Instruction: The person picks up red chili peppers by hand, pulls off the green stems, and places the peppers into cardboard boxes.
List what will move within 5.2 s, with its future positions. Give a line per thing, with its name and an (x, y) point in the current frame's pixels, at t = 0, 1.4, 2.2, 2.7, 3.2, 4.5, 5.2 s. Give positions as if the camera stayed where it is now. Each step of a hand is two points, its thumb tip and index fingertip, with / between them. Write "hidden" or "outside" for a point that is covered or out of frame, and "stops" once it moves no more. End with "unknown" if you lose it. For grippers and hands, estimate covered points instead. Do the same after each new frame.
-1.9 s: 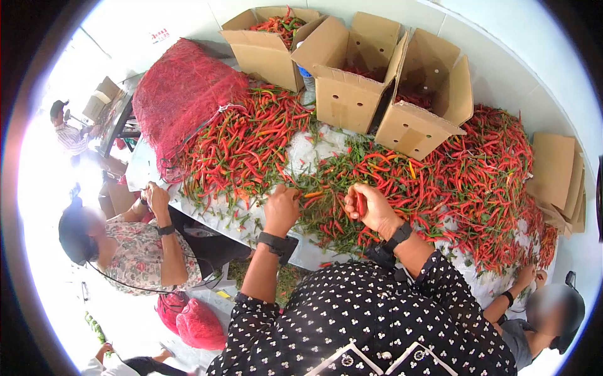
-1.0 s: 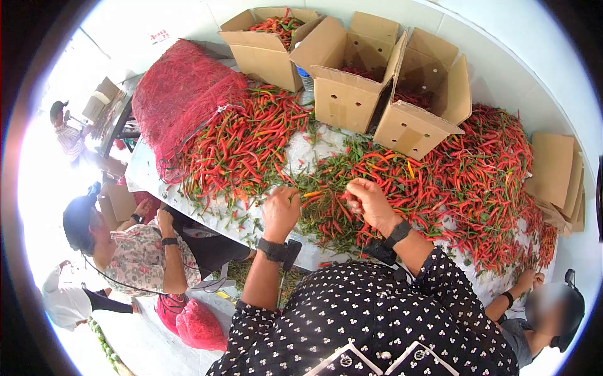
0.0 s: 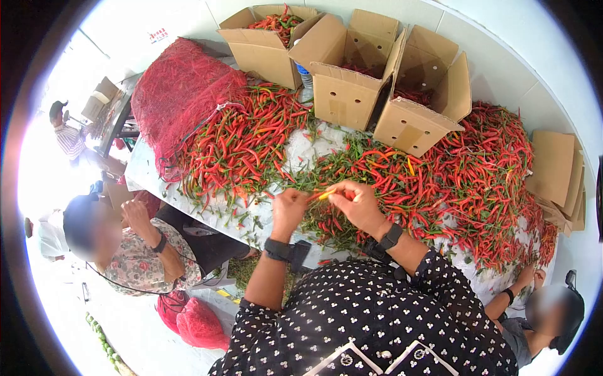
handful of red chili peppers: (345, 195) (358, 199) (357, 195) (360, 193) (359, 208) (351, 202) (340, 205)
red chili pepper: hidden hidden hidden hidden hidden (299, 195) (330, 206)
left hand: (306, 195)/(303, 199) (281, 177)/(285, 174) (338, 207)/(342, 180) (332, 206)/(338, 184) (305, 207)/(304, 196) (297, 200)/(305, 209) (323, 210)/(321, 207)
right hand: (333, 195)/(330, 191) (354, 187)/(354, 192) (344, 194)/(344, 194) (345, 194)/(345, 191) (358, 192)/(355, 196) (342, 201)/(338, 201) (329, 213)/(329, 210)

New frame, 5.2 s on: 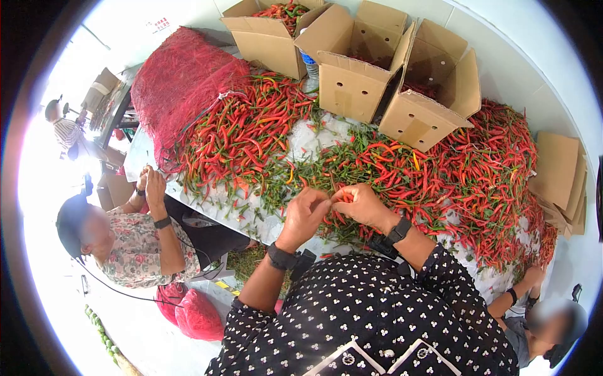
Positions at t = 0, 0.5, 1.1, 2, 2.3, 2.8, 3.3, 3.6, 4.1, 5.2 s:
handful of red chili peppers: (345, 198) (357, 202) (349, 192) (403, 194) (444, 274) (424, 230) (365, 192) (362, 194) (372, 195) (350, 203)
left hand: (328, 203)/(325, 200) (288, 196)/(284, 202) (331, 212)/(330, 213) (323, 206)/(324, 198) (306, 203)/(304, 199) (331, 189)/(328, 194) (338, 203)/(339, 204) (337, 200)/(342, 204) (314, 206)/(308, 204) (335, 207)/(331, 204)
right hand: (333, 206)/(333, 203) (353, 189)/(348, 191) (338, 197)/(339, 197) (395, 199)/(392, 198) (438, 277)/(439, 282) (418, 236)/(417, 236) (351, 197)/(348, 193) (349, 197)/(345, 193) (369, 185)/(365, 184) (338, 215)/(342, 216)

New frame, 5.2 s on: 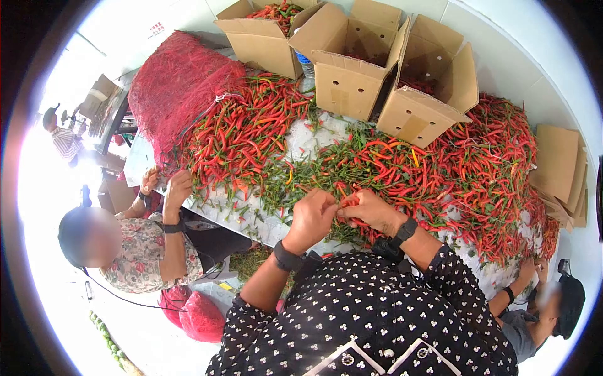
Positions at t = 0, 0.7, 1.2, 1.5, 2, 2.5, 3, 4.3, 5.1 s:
handful of red chili peppers: (350, 202) (369, 200) (392, 167) (465, 76) hidden hidden hidden hidden hidden
handful of red chili peppers: hidden hidden hidden hidden (340, 191) (359, 198) (357, 203) (364, 201) (371, 204)
yellow chili pepper: (290, 173) (290, 173) (290, 173) (290, 173) (290, 173) (290, 173) (342, 191) (367, 194) hidden
left hand: (334, 207)/(330, 204) (311, 194)/(309, 189) (328, 190)/(332, 184) (320, 188)/(325, 189) (331, 190)/(331, 193) (283, 184)/(280, 184) (338, 203)/(338, 200) (345, 206)/(346, 199) (331, 204)/(332, 196)
right hand: (337, 214)/(341, 215) (362, 190)/(356, 191) (389, 153)/(383, 157) (462, 60)/(452, 56) (339, 205)/(340, 206) (359, 193)/(349, 192) (349, 194)/(347, 198) (353, 197)/(353, 198) (365, 194)/(363, 197)

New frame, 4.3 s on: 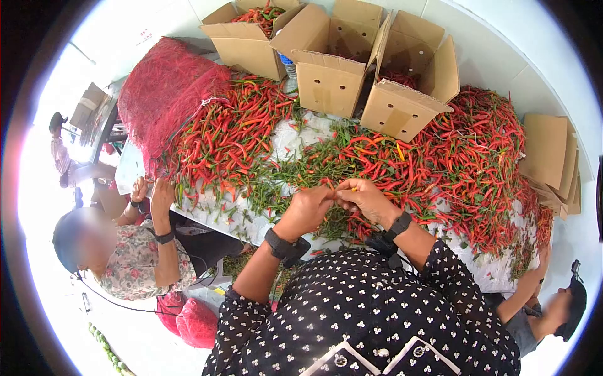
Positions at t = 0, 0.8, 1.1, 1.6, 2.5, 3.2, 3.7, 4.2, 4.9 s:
handful of red chili peppers: (350, 196) (356, 198) (349, 188) (360, 189) (348, 200) (429, 69) hidden hidden hidden
left hand: (330, 202)/(331, 194) (317, 200)/(318, 193) (331, 197)/(327, 188) (311, 193)/(310, 186) (305, 188)/(298, 189) (292, 198)/(295, 194) (327, 201)/(335, 192) (316, 183)/(318, 186) (304, 185)/(307, 188)
right hand: (338, 192)/(338, 194) (350, 189)/(348, 192) (337, 189)/(337, 189) (360, 174)/(356, 178) (338, 197)/(339, 205) (437, 35)/(434, 39) (372, 167)/(366, 167) (348, 183)/(345, 183) (325, 222)/(333, 232)

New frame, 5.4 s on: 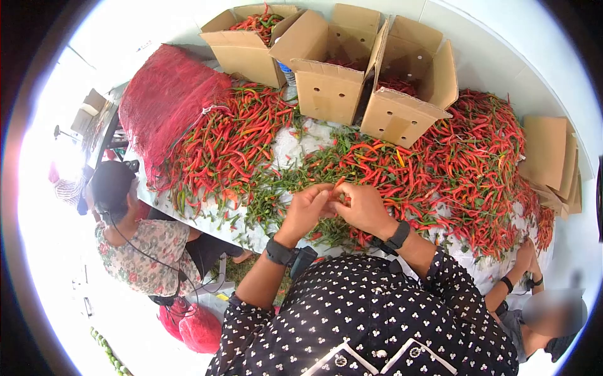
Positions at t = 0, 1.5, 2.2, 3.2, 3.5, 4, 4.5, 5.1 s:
handful of red chili peppers: (343, 196) (374, 179) (353, 186) (373, 190) (372, 197) (365, 206) (381, 199) (367, 201)
red chili pepper: hidden hidden hidden (315, 178) (328, 186) (349, 198) hidden hidden
left hand: (326, 191)/(333, 187) (324, 179)/(323, 178) (342, 189)/(342, 180) (311, 179)/(315, 183) (325, 192)/(326, 181) (343, 208)/(345, 203) (336, 194)/(334, 191) (352, 205)/(353, 202)
right hand: (333, 202)/(337, 194) (379, 167)/(374, 175) (344, 190)/(344, 189) (380, 176)/(373, 181) (370, 182)/(365, 188) (358, 192)/(359, 201) (378, 181)/(376, 188) (360, 195)/(359, 197)

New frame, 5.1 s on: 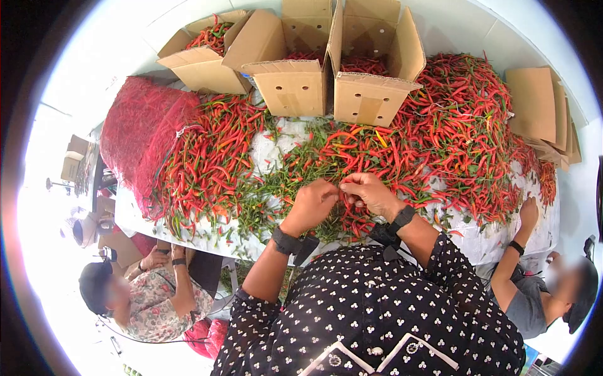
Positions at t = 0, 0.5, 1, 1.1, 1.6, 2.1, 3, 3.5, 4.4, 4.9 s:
handful of red chili peppers: (351, 191) (365, 161) hidden hidden hidden hidden hidden hidden hidden hidden
handful of red chili peppers: hidden hidden (313, 191) (318, 189) (356, 188) (344, 182) (361, 174) (351, 169) (351, 176) (346, 177)
left hand: (335, 199)/(336, 195) (322, 200)/(321, 190) (311, 187)/(311, 188) (309, 183)/(310, 183) (315, 191)/(322, 183) (328, 195)/(329, 187) (322, 164)/(324, 160) (321, 176)/(320, 175) (315, 174)/(318, 177) (324, 177)/(323, 185)
right hand: (342, 187)/(342, 189) (360, 156)/(358, 160) (358, 94)/(354, 96) (337, 153)/(336, 160) (353, 172)/(352, 185) (332, 189)/(331, 186) (360, 158)/(356, 165) (340, 166)/(331, 167) (339, 176)/(335, 178) (329, 185)/(329, 189)

